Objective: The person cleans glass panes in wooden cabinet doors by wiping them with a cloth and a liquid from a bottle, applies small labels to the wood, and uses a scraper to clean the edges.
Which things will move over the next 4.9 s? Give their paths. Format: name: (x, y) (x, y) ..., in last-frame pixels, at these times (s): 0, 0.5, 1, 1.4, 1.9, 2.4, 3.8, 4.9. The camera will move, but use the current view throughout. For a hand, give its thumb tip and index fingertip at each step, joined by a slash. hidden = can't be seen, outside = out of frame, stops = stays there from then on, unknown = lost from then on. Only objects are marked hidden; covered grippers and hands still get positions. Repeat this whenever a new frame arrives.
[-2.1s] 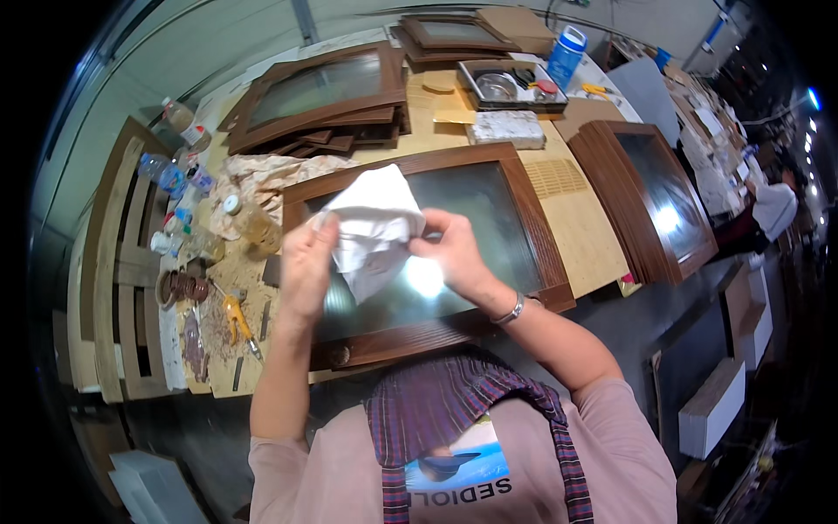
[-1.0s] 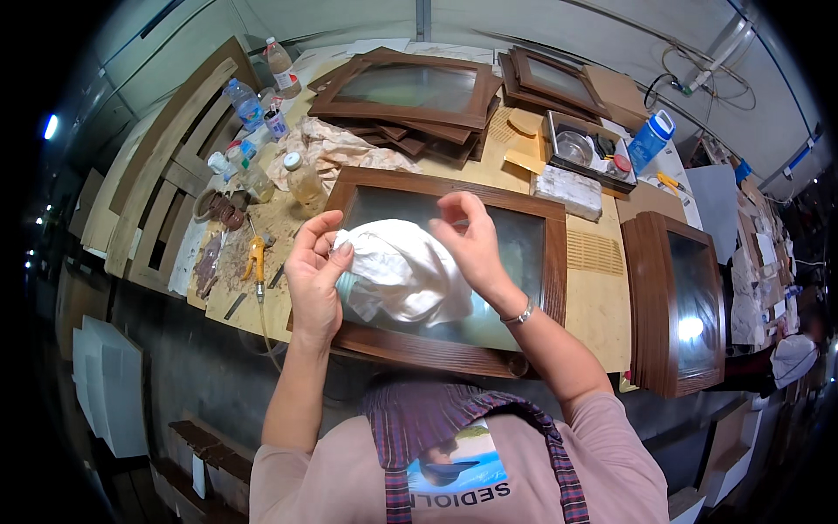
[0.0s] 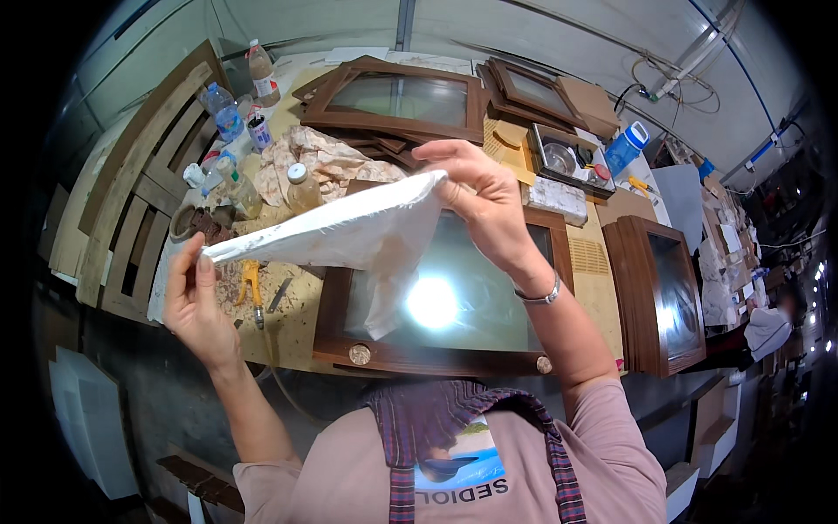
white cloth: (367, 236) (377, 199) (391, 302) (372, 302) (312, 329) (315, 274) (301, 272) (285, 269)
white-capped bottle of yellow liquid: (302, 191) (302, 191) (302, 191) (302, 191) (302, 191) (305, 179) (330, 175) (308, 200)
left hand: (212, 258)/(201, 237) (242, 241)/(238, 239) (316, 349)/(314, 333) (342, 327)/(332, 280) (286, 310)/(292, 291) (304, 254)/(306, 243) (273, 254)/(286, 246) (266, 253)/(280, 241)
right hand: (429, 177)/(417, 174) (476, 157)/(463, 153) (434, 304)/(435, 291) (387, 280)/(390, 283) (317, 198)/(324, 185) (295, 179)/(302, 169) (304, 222)/(310, 212) (315, 210)/(322, 172)

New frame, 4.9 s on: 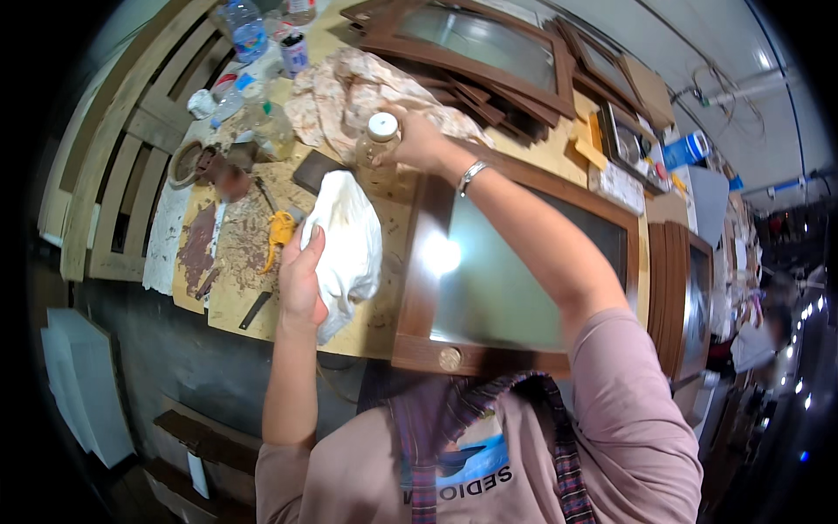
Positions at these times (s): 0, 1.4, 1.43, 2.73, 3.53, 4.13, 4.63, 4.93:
white cloth: (346, 246) (565, 245) (569, 254) (543, 199) (481, 181) (442, 239) (374, 284) (479, 288)
left hand: (321, 227)/(336, 207) (597, 292)/(617, 266) (588, 312)/(612, 288) (587, 243)/(602, 224) (512, 232)/(516, 209) (455, 293)/(471, 277) (377, 318)/(389, 299) (466, 302)/(487, 282)
right hand: (375, 163)/(384, 114) (638, 256)/(615, 270) (637, 255)/(614, 270) (629, 254)/(615, 270) (617, 261)/(621, 264) (616, 259)/(617, 267) (586, 318)/(605, 288) (541, 372)/(549, 348)

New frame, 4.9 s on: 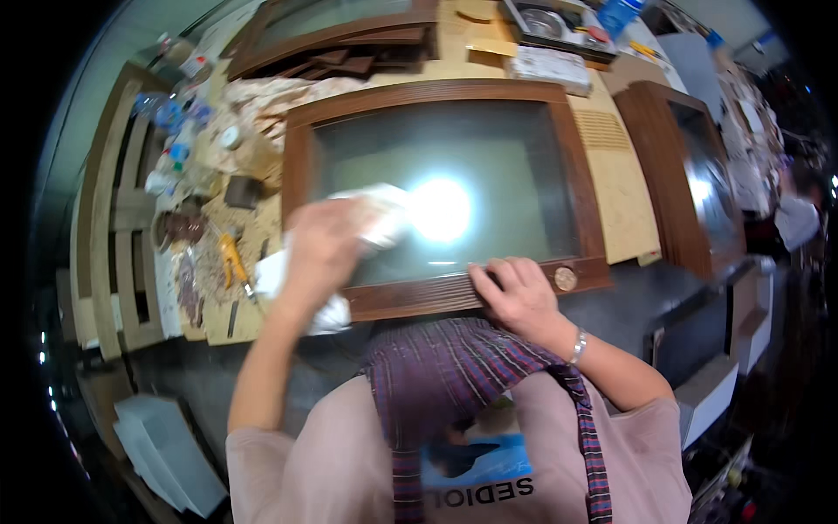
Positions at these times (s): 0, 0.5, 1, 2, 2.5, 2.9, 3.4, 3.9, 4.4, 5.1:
white cloth: (360, 229) (396, 217) (347, 165) (258, 276) (264, 265) (256, 252) (300, 262) (285, 233) (486, 143) (454, 86)
wooden cabinet door with glass pane: (439, 194) (439, 194) (439, 194) (423, 94) (435, 179) (425, 191) (420, 191) (443, 197) (440, 190) (440, 190)
left hand: (354, 248)/(367, 220) (472, 238)/(503, 217) (430, 146)/(457, 129) (238, 205)/(234, 194) (247, 199)/(258, 199) (249, 228)/(248, 204) (324, 277)/(336, 250) (253, 213)/(265, 183) (551, 187)/(569, 175) (519, 108)/(529, 93)
right hand: (487, 300)/(475, 269) (483, 303)/(481, 289) (477, 299)/(477, 290) outside (438, 64)/(464, 70) (431, 101)/(450, 88) (435, 101)/(452, 78) (550, 104)/(567, 83) (602, 251)/(593, 234) (593, 255)/(588, 238)

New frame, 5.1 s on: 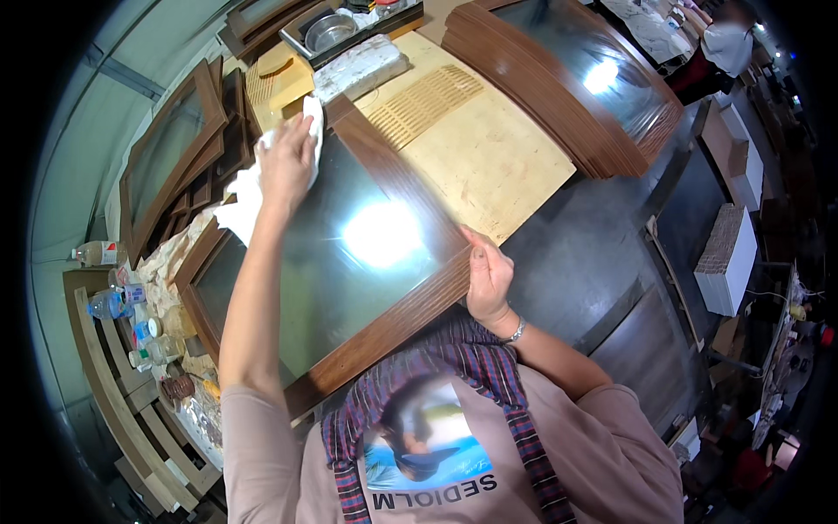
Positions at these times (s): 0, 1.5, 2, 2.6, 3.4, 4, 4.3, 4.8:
white cloth: (259, 177) (367, 275) (333, 283) (328, 274) stops
white-capped bottle of yellow liquid: (170, 325) (170, 325) (170, 325) (170, 325) (153, 309) (155, 315) stops
small gray sanding block: (198, 380) (198, 380) (198, 380) (198, 380) (198, 380) (198, 380) (198, 380) (212, 352)
left hand: (328, 147)/(331, 124) (435, 319)/(456, 297) (419, 284)/(427, 259) (210, 350)/(194, 349) (182, 295)/(168, 306) (221, 370)/(211, 361) (202, 359)/(198, 355) (225, 338)/(216, 342)
right hand: (475, 248)/(465, 230) (496, 235)/(471, 214) (450, 209)/(440, 173) (365, 283)/(352, 249) (370, 283)/(356, 252) (372, 281)/(355, 250) (368, 283)/(353, 250) (365, 285)/(351, 252)

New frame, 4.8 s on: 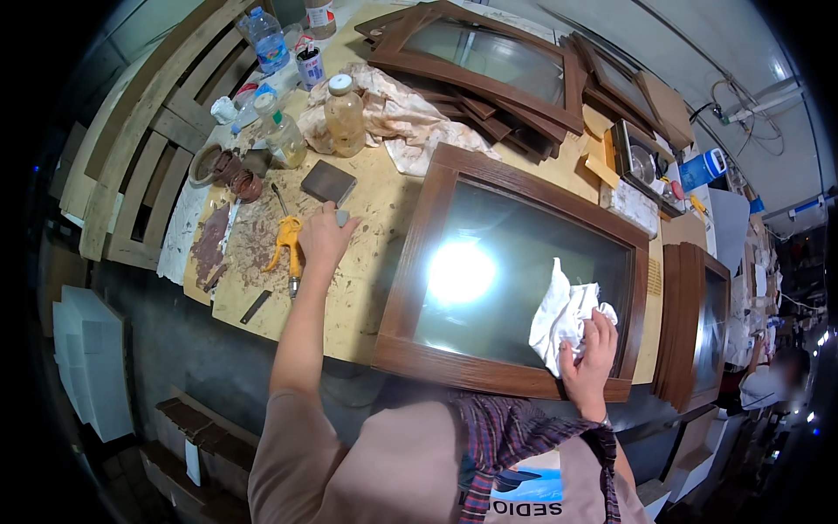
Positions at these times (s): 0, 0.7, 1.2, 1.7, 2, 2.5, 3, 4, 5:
white cloth: (566, 314) (567, 316) (566, 315) (562, 316) (545, 324) (545, 324) (545, 324) (526, 321) (532, 333)
small gray sanding block: (342, 217) (421, 125) (390, 287) (343, 376) (250, 316) (200, 233) (206, 232) (366, 376) (454, 147)
left hand: (350, 218)/(333, 208) (432, 142)/(436, 127) (387, 286)/(395, 260) (324, 343)/(339, 326) (262, 300)/(264, 284) (214, 229)/(208, 223) (219, 231)/(226, 226) (350, 356)/(354, 330) (433, 152)/(440, 134)
right hand: (565, 344)/(585, 321) (568, 344)/(587, 322) (567, 337)/(585, 318) (563, 342)/(572, 314) (476, 385)/(481, 348) (489, 389)/(497, 361) (485, 392)/(493, 362) (515, 344)/(532, 322) (515, 351)/(530, 332)

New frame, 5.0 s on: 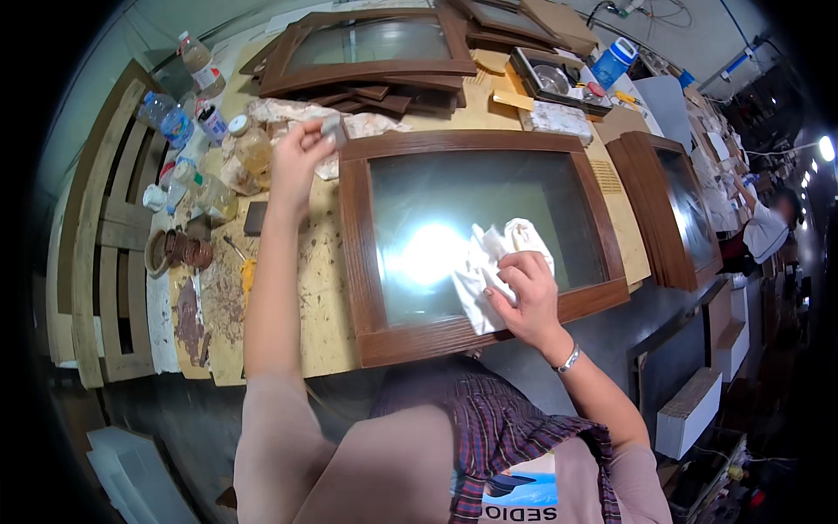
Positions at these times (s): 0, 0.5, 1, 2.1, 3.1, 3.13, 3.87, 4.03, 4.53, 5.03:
white cloth: (498, 269) (474, 303) (371, 299) (343, 287) (332, 152) (333, 153) (334, 396) (406, 336) (360, 165) (382, 172)
small gray sanding block: (331, 127) (462, 239) (428, 105) (411, 111) (400, 115) stops
left hand: (336, 146)/(336, 129) (470, 316)/(466, 270) (368, 293)/(365, 268) (339, 296)/(329, 270) (332, 150)/(326, 139) (332, 146)/(324, 136) (313, 379)/(301, 357) (395, 339)/(362, 293) (349, 150)/(334, 124) (359, 170)/(376, 146)
right hand: (491, 294)/(496, 269) (476, 245)/(462, 216) (418, 110)/(426, 110) (406, 119)/(418, 117) (399, 122)/(411, 120) (401, 122)/(412, 120) (402, 118)/(411, 115) (407, 116)/(416, 113) (403, 121)/(414, 117) (402, 122)/(412, 118)

